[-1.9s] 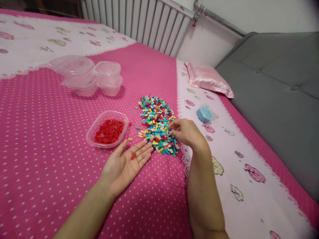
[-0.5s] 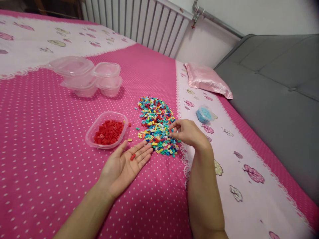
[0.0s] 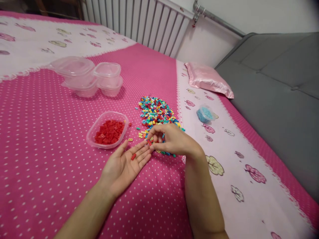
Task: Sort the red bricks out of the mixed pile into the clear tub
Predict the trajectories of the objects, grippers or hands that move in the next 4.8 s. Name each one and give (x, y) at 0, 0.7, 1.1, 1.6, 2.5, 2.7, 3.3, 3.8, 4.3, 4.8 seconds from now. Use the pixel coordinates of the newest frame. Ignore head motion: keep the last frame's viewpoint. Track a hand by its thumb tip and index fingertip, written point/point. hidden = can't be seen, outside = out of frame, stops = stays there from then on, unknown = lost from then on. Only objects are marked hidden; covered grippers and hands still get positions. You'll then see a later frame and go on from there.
small red brick: (149, 143) (137, 156) stops
small red brick: hidden hidden hidden hidden (161, 135) (148, 141) (140, 152) stops
right hand: (152, 147)/(149, 142) (169, 139)/(172, 135) (178, 129)/(176, 129) (172, 138)/(170, 134) (165, 138)/(163, 139) (155, 142)/(153, 142) (165, 140)/(158, 136) (163, 138)/(157, 136) (171, 131)/(165, 126) (168, 138)/(168, 139)

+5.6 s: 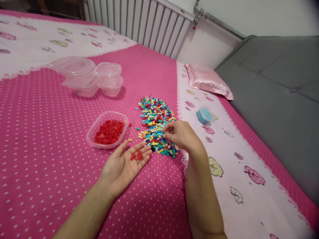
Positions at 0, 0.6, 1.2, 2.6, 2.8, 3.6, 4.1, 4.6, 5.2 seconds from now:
right hand: (166, 136)/(163, 134) (163, 142)/(161, 140) (177, 127)/(175, 127) (161, 145)/(153, 142) (160, 144)/(155, 142) (169, 136)/(166, 135) (166, 135)/(164, 136) (154, 141)/(148, 137) (155, 145)/(153, 144)

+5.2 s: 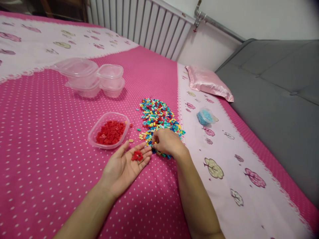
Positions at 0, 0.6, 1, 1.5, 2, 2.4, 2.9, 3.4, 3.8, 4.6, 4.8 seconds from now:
small red brick: hidden (164, 133) (148, 145) hidden hidden hidden hidden hidden hidden hidden hidden
left hand: (133, 144)/(145, 143) (133, 144)/(146, 143) (133, 143)/(145, 142) (134, 145)/(138, 151) (135, 145)/(138, 152) (134, 146)/(139, 152) (134, 146)/(140, 150) (135, 148)/(141, 146) (136, 149)/(141, 151) stops
right hand: (156, 146)/(154, 145) (166, 137)/(163, 136) (150, 146)/(146, 145) (137, 134)/(131, 125) (134, 135)/(131, 129) (134, 136)/(130, 129) (142, 128)/(135, 124) (149, 154)/(138, 156) (160, 128)/(155, 125) (164, 137)/(160, 138) (159, 133)/(154, 132)

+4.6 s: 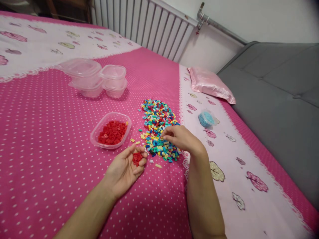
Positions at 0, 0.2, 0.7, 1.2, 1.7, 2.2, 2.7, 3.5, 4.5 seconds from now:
right hand: (165, 137)/(161, 139) (161, 133)/(156, 133) (157, 135)/(154, 135) (160, 133)/(157, 133) (153, 137)/(148, 136) (152, 134)/(145, 132) (157, 134)/(151, 134) (155, 130)/(153, 130) (161, 126)/(158, 124)

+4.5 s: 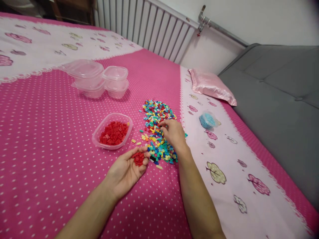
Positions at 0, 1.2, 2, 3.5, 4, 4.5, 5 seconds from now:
right hand: (163, 127)/(159, 125) (155, 135)/(154, 135) (161, 127)/(157, 122) (157, 129)/(155, 129) (145, 149)/(141, 149) (158, 126)/(154, 124) (151, 131)/(147, 131)

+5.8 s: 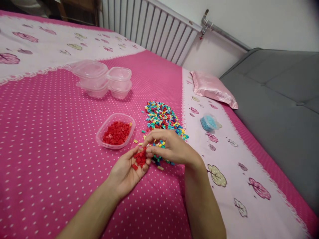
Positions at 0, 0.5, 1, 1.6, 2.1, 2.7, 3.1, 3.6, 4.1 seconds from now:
handful of red bricks: (140, 159) (139, 159) (139, 159) (138, 159) (137, 166) (137, 165) (137, 164) (138, 160) (139, 158)
left hand: (140, 149)/(147, 147) (139, 150)/(148, 150) (140, 149)/(148, 149) (141, 148)/(146, 151) (143, 151)/(143, 160) (141, 150)/(146, 156) (141, 150)/(146, 156) (141, 148)/(147, 150) (141, 147)/(148, 146)
right hand: (147, 150)/(144, 150) (154, 130)/(148, 121) (150, 135)/(149, 133) (145, 154)/(145, 147) (191, 164)/(192, 157) (194, 166)/(193, 159) stops

